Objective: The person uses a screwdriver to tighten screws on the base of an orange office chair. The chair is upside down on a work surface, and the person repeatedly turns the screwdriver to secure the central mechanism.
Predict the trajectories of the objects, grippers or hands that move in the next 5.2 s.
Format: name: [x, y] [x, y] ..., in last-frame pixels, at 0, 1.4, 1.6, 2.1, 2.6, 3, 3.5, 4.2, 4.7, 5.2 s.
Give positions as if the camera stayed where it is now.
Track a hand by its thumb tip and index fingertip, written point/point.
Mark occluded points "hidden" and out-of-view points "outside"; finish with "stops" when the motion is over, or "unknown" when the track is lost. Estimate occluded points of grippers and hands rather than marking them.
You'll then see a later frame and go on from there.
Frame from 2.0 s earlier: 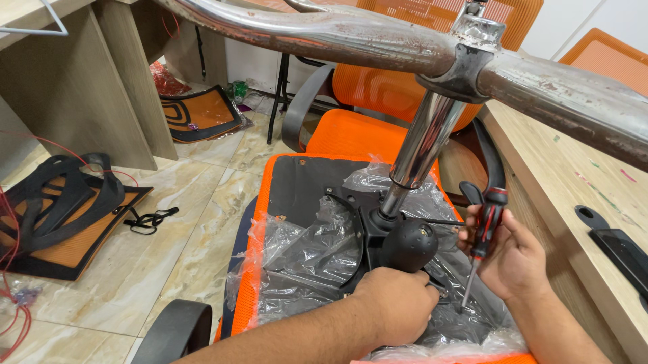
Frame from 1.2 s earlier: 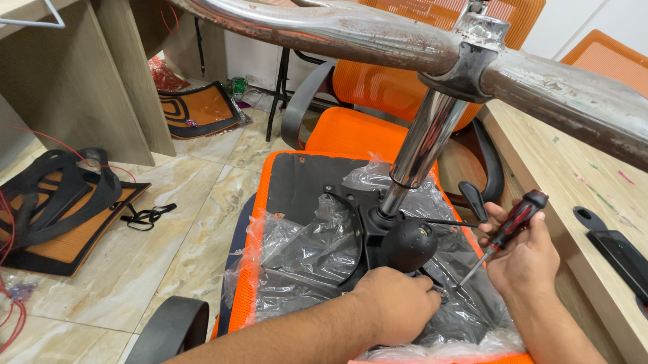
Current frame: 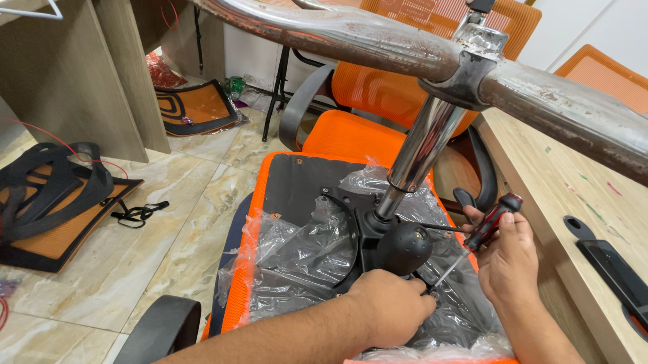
right hand: [510, 214]/[499, 209] [513, 215]/[502, 212] [517, 214]/[502, 213] [508, 215]/[499, 210] [496, 217]/[492, 208] [484, 220]/[483, 208] [483, 221]/[482, 210] [487, 220]/[486, 212] [487, 221]/[485, 211] [476, 225]/[486, 208]

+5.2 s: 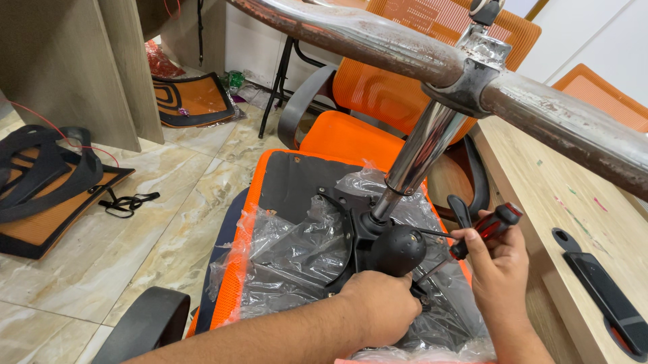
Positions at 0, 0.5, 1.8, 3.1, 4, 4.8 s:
red and black screwdriver: [469, 243] [469, 244] [474, 246] [471, 249] [488, 259] [492, 262]
right hand: [471, 231]/[482, 216] [472, 232]/[478, 218] [482, 231]/[485, 218] [478, 234]/[483, 222] [510, 240]/[505, 225] [526, 242]/[509, 225]

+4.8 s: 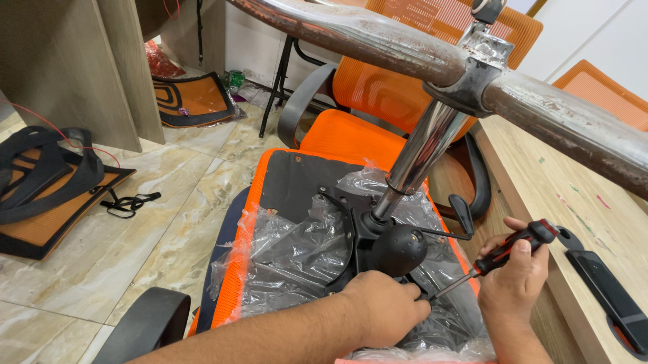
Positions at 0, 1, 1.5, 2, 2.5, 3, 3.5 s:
red and black screwdriver: [493, 260] [492, 258] [493, 257] [485, 250] [482, 247] stops
right hand: [527, 239]/[510, 223] [527, 236]/[509, 224] [522, 234]/[511, 223] [491, 231]/[501, 230] [516, 237]/[482, 218] [525, 233]/[476, 230] [475, 236]/[463, 237]

